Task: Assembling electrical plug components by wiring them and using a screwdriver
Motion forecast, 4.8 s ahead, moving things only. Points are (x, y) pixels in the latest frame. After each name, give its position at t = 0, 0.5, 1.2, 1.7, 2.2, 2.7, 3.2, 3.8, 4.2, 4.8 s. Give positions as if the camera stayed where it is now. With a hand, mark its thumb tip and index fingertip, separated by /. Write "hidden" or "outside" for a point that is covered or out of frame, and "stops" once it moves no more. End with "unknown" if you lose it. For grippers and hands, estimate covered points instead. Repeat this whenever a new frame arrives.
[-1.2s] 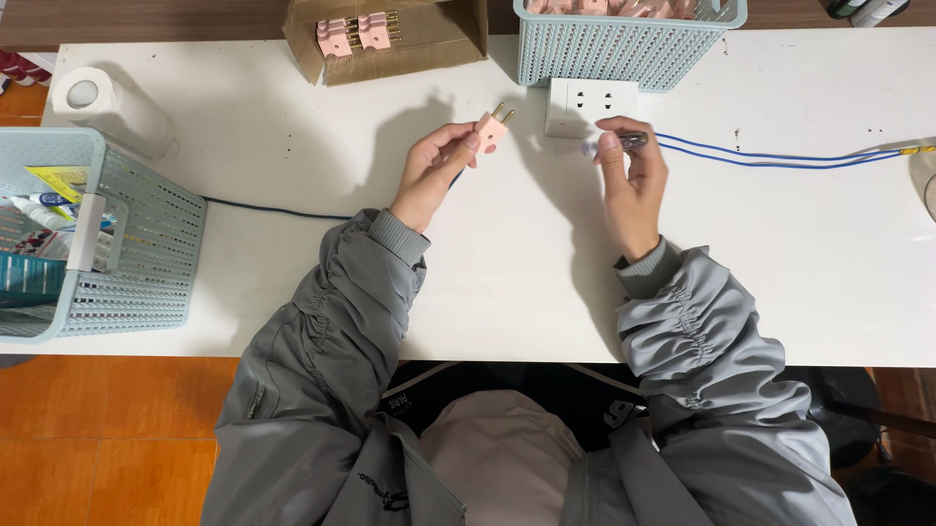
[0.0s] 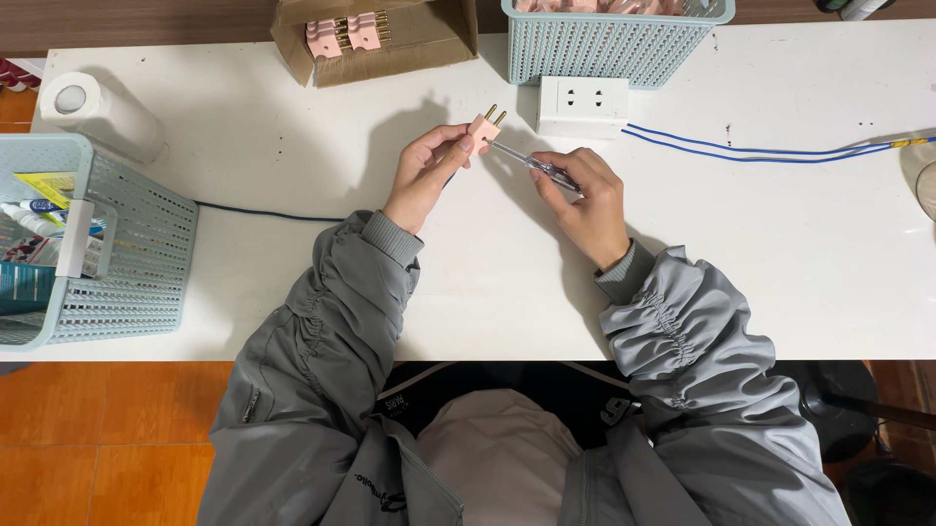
left hand: (472, 141)/(479, 129) (486, 155)/(480, 138) (490, 162)/(480, 146) stops
right hand: (534, 170)/(537, 156) (536, 168)/(542, 157) (532, 173)/(546, 163) (532, 175)/(546, 164) (533, 172)/(544, 164) (529, 174)/(544, 163) (532, 172)/(543, 158) (533, 174)/(548, 161) (535, 171)/(545, 163) (527, 180)/(526, 189)

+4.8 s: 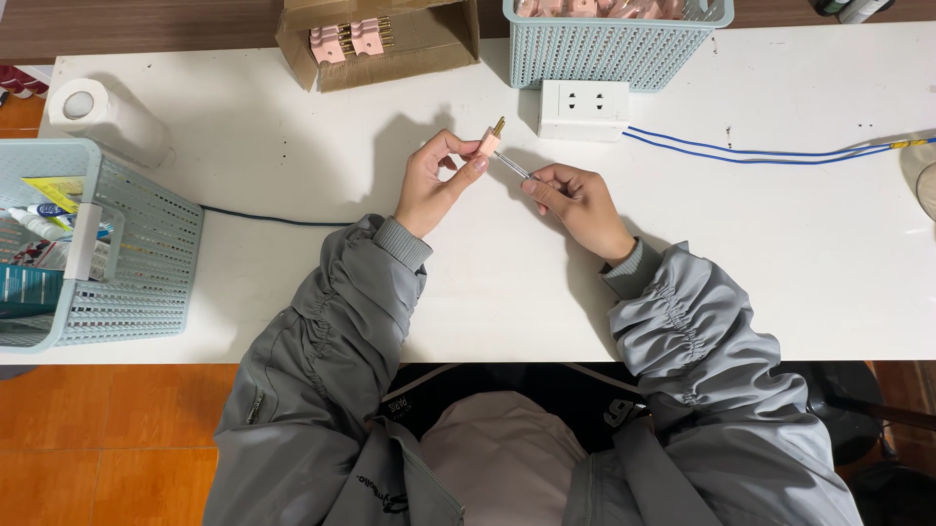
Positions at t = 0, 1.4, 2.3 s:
pink plug with blue cord: (490, 143) (500, 170) (490, 158)
clear-handled screwdriver: (526, 175) (539, 168) (548, 170)
left hand: (489, 161)/(479, 152) (494, 178)/(498, 173) (481, 164)/(481, 163)
right hand: (527, 183)/(526, 191) (542, 175)/(539, 161) (559, 138)/(587, 85)

